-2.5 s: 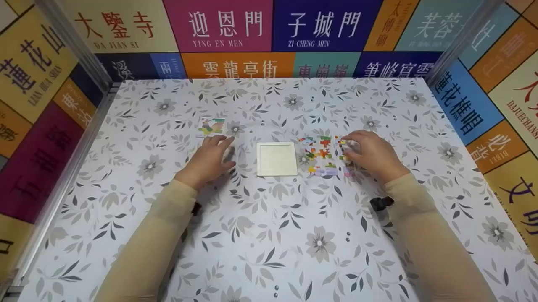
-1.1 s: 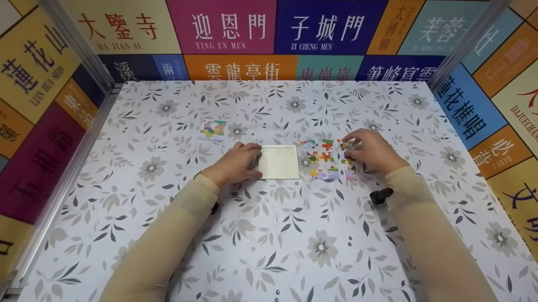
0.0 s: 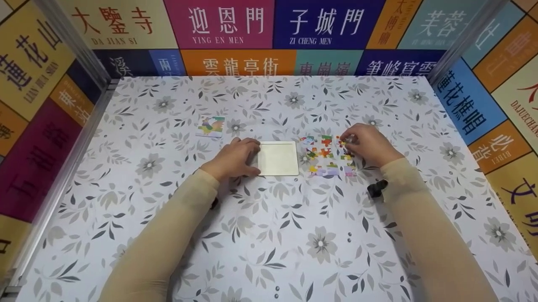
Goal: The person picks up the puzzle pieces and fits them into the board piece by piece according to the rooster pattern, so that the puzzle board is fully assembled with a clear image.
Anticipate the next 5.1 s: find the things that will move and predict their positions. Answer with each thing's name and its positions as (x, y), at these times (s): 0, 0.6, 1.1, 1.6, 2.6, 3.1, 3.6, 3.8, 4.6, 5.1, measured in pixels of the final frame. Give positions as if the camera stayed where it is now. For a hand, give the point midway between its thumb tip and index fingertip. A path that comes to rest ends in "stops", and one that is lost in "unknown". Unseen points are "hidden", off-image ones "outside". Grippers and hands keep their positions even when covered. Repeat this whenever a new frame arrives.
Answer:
orange and purple puzzle piece: (342, 141) (341, 139) (331, 139) (318, 141) (288, 146) (273, 148) (265, 149) stops
right hand: (348, 140) (347, 138) (337, 137) (325, 138) (295, 144) (281, 147) (274, 149) stops

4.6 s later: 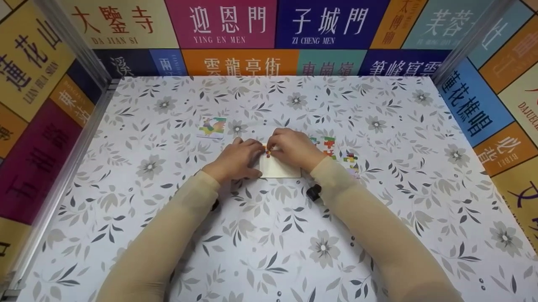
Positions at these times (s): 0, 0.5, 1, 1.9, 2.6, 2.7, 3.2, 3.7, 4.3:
light blue and red puzzle piece: (310, 142) (310, 142) (310, 142) (310, 142) (309, 141) (309, 140) (310, 138) (298, 142) (281, 149)
right hand: (274, 147) (278, 147) (299, 142) (320, 139) (317, 140) (317, 141) (316, 139) (306, 142) (291, 148)

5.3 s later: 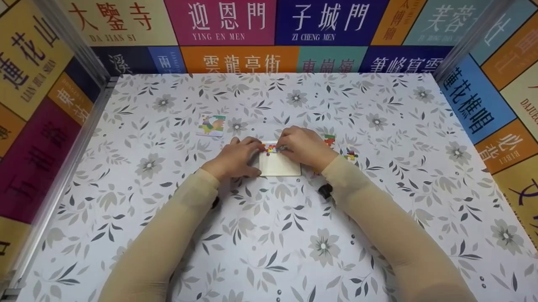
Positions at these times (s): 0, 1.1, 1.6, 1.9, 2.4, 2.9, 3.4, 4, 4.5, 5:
right hand: (284, 147) (281, 148) (283, 147) (285, 145) (294, 143) (304, 142) (316, 141) (331, 139) stops

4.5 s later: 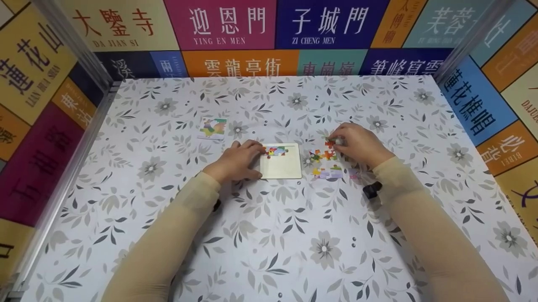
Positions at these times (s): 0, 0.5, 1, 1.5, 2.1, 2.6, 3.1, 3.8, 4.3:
green and red puzzle piece: (330, 143) (330, 143) (329, 143) (322, 144) (306, 147) (295, 150) (291, 152) stops
right hand: (336, 141) (336, 140) (335, 140) (327, 142) (313, 146) (301, 148) (297, 149) stops

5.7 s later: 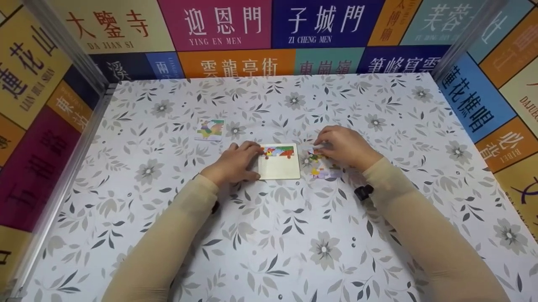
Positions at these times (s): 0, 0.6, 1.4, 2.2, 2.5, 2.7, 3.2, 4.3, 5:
purple, yellow and green puzzle piece: hidden hidden (349, 156) (350, 155) (348, 156) (348, 156) (341, 155) (294, 159) (272, 160)
right hand: (321, 145) (336, 145) (351, 149) (353, 152) (353, 153) (351, 153) (344, 152) (301, 157) (280, 158)

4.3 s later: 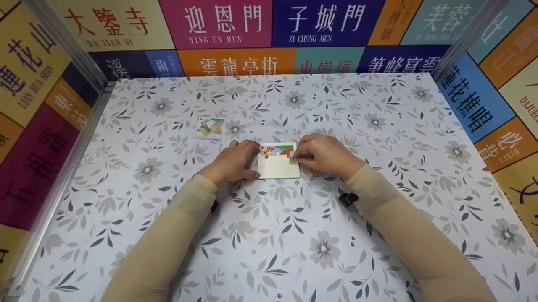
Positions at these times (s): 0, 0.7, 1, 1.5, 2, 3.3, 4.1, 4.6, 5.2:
purple, yellow and green puzzle piece: (294, 158) (272, 159) (267, 159) stops
right hand: (301, 156) (280, 157) (274, 159) (273, 158) (273, 159) (300, 152) (317, 147) (322, 152) (321, 152)

